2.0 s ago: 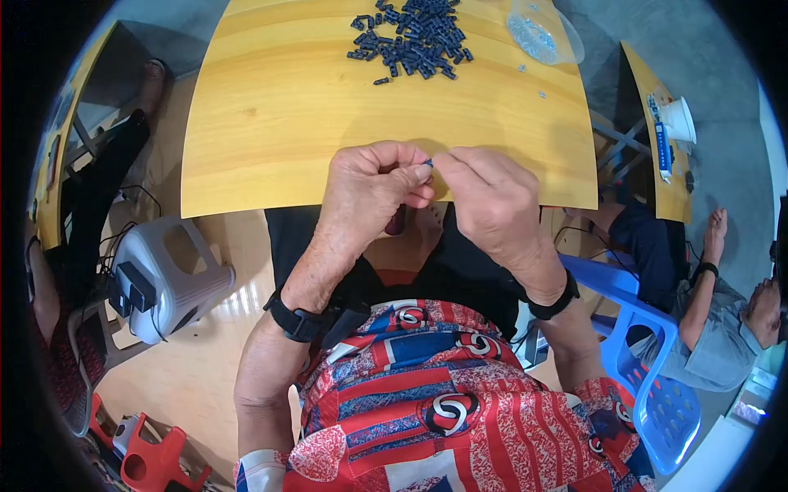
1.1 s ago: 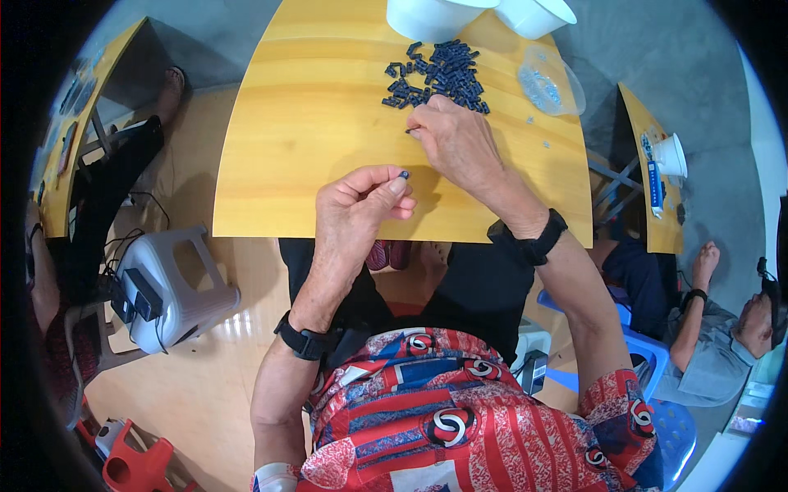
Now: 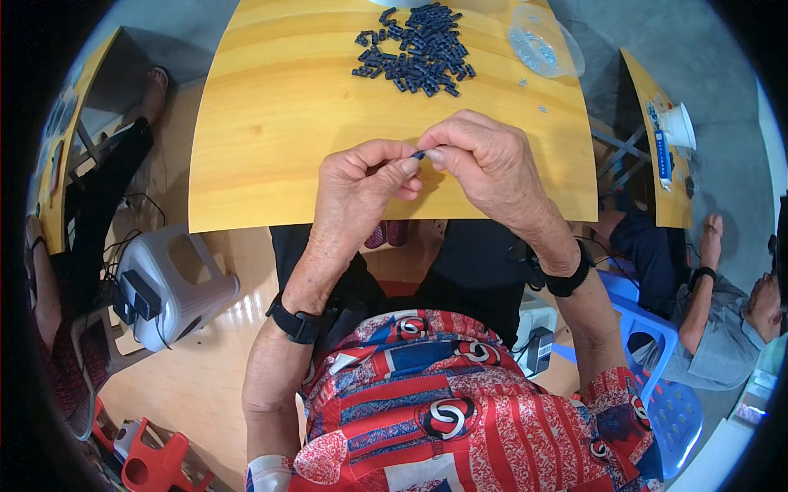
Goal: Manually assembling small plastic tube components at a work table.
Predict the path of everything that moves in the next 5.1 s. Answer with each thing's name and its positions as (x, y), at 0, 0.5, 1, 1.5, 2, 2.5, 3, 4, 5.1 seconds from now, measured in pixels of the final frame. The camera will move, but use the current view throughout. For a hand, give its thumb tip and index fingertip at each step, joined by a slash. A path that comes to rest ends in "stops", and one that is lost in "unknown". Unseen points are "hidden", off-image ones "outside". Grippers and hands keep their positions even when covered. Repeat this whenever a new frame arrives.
short black plastic cap: (415, 156) (414, 159) (410, 161) (407, 163) (418, 154) (414, 156) (492, 196) (561, 239) hidden
small black plastic tube: (421, 154) (417, 158) (419, 152) (412, 159) (423, 148) (417, 152) (495, 192) (564, 236) hidden
right hand: (438, 155)/(431, 149) (432, 158)/(423, 151) (437, 153)/(428, 146) (421, 166)/(422, 158) (420, 178)/(433, 152) (423, 170)/(441, 167) (422, 197)/(444, 195) (557, 237)/(556, 228) (525, 178)/(521, 167)

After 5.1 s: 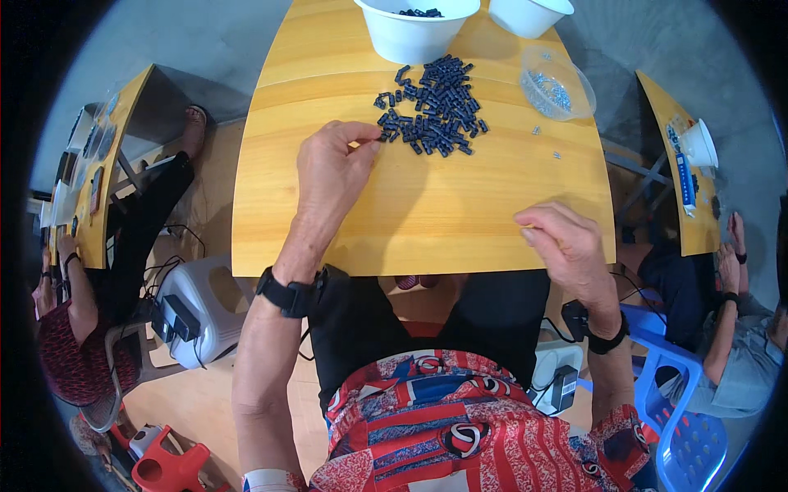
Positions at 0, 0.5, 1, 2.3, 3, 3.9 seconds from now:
short black plastic cap: (382, 139) (382, 161) (383, 183) (380, 185) (414, 183) (411, 184)
small black plastic tube: hidden hidden hidden (457, 187) (484, 163) (484, 163)
left hand: (371, 148)/(371, 140) (373, 154)/(369, 145) (376, 190)/(375, 180) (376, 191)/(379, 181) (406, 194)/(409, 182) (402, 192)/(404, 180)
right hand: (534, 232)/(529, 221) (511, 240)/(509, 234) (417, 142)/(418, 142) (464, 197)/(467, 193) (498, 146)/(498, 134) (561, 153)/(561, 152)

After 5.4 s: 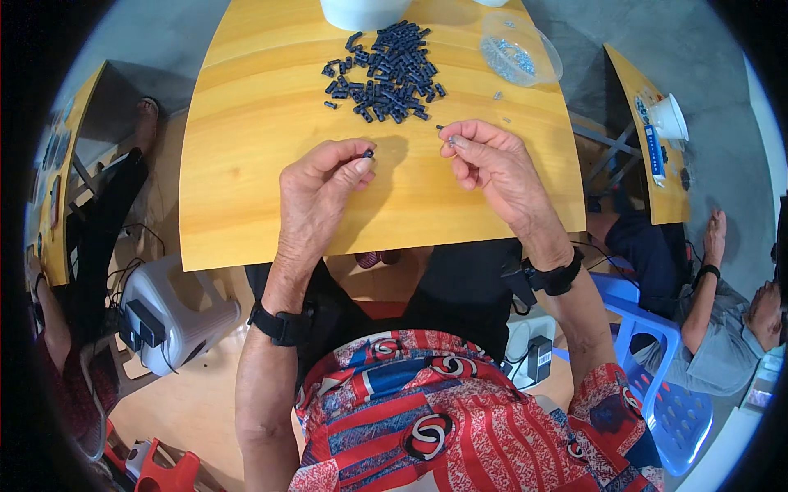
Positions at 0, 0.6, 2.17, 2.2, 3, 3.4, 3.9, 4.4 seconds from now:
small black plastic tube: (441, 128) (441, 128) (441, 128) (441, 128) (441, 128) (384, 161) (401, 153) (419, 145)
tiny metal spring: (451, 140) (416, 165) (378, 153) (378, 153) (376, 158) (374, 156) (371, 153) (369, 151)
left hand: (363, 166)/(367, 153) (370, 173)/(373, 163) (371, 165)/(374, 158) (371, 165)/(373, 158) (364, 167)/(370, 160) (370, 173)/(376, 165) (368, 172)/(375, 168) (360, 163)/(365, 154)
right hand: (455, 143)/(443, 139) (421, 168)/(407, 162) (403, 160)/(401, 150) (402, 161)/(398, 153) (389, 162)/(383, 159) (388, 161)/(382, 161) (379, 164)/(375, 164) (461, 140)/(462, 130)

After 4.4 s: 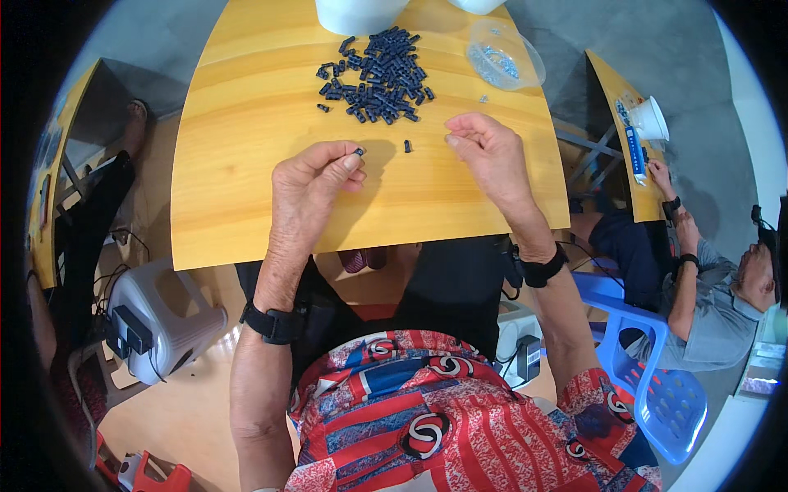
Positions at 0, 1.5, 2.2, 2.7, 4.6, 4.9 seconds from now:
small black plastic tube: (408, 146) (381, 155) (367, 158) (367, 144) (362, 145) (369, 145)
left hand: (352, 162)/(357, 153) (365, 166)/(370, 160) (360, 166)/(367, 161) (353, 159)/(358, 156) (354, 164)/(365, 164) (355, 166)/(365, 168)
right hand: (448, 141)/(449, 131) (386, 150)/(381, 153) (372, 157)/(370, 157) (376, 143)/(375, 133) (367, 164)/(369, 144) (370, 171)/(378, 151)

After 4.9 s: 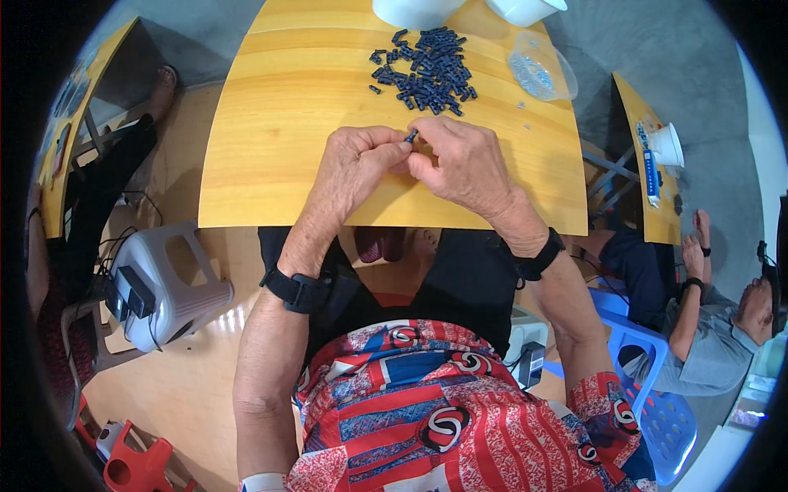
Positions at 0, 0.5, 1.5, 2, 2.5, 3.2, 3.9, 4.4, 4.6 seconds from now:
short black plastic cap: (409, 140) (403, 160) (410, 149) (414, 147) (411, 158) (419, 154) (544, 268) hidden hidden
small black plastic tube: (414, 133) (406, 156) (414, 144) (418, 144) (420, 147) (423, 151) (545, 263) hidden hidden
left hand: (400, 149)/(408, 153) (397, 168)/(403, 175) (404, 155)/(411, 161) (409, 156)/(416, 166) (403, 163)/(407, 177) (412, 161)/(415, 175) (391, 160)/(396, 163) (392, 165)/(399, 164) (395, 155)/(402, 156)
right hand: (414, 156)/(424, 138) (409, 179)/(425, 172) (410, 168)/(430, 158) (411, 166)/(435, 158) (415, 176)/(429, 173) (416, 173)/(431, 161) (543, 271)/(537, 260) (566, 219)/(561, 208) (595, 218)/(595, 211)

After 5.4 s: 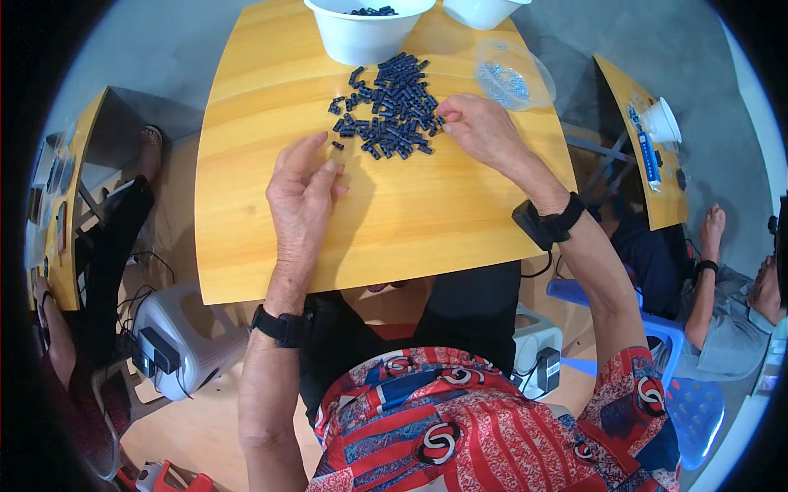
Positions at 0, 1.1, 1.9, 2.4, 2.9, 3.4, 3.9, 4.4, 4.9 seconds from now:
short black plastic cap: (337, 145) (351, 160) (364, 170) (365, 175) (360, 172) (358, 174) (362, 180) (366, 192) hidden
small black plastic tube: hidden (431, 115) (375, 170) (372, 176) hidden hidden hidden hidden hidden
left hand: (331, 166)/(328, 141) (344, 171)/(346, 152) (367, 181)/(366, 166) (361, 183)/(362, 176) (367, 185)/(366, 170) (365, 189)/(361, 177) (367, 192)/(364, 185) (353, 190)/(357, 197) (359, 201)/(358, 198)
right hand: (448, 128)/(442, 113) (433, 123)/(437, 116) (383, 175)/(385, 166) (375, 184)/(377, 179) (371, 185)/(369, 188) (377, 187)/(371, 185) (374, 192)/(372, 181) (367, 200)/(371, 184) (373, 195)/(374, 188)

